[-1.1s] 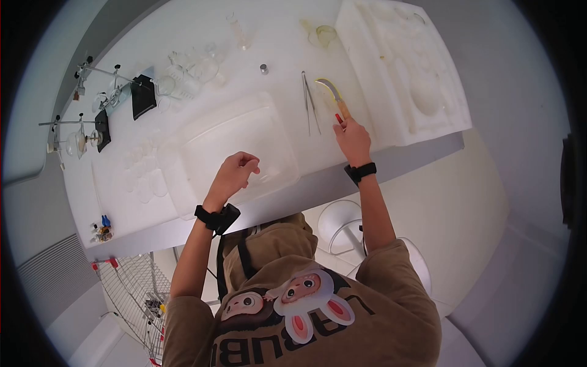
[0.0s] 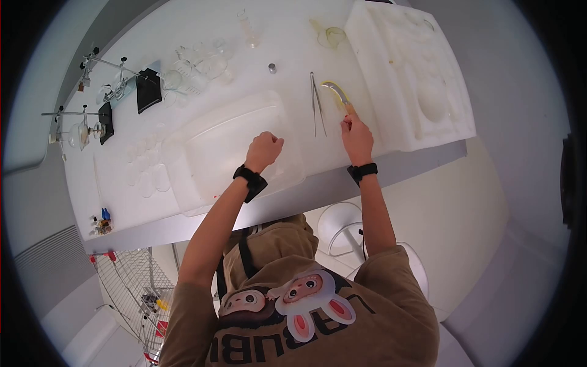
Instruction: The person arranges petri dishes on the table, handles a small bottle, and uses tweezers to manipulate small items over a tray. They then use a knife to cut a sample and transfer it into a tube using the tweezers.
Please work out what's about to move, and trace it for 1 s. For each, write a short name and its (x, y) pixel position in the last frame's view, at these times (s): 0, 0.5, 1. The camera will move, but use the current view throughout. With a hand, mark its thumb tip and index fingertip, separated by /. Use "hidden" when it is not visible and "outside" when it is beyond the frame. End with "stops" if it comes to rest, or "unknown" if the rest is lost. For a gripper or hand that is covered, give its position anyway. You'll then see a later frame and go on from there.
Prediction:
right hand: (343, 124)/(347, 123) (352, 125)/(353, 126) (341, 125)/(340, 112)

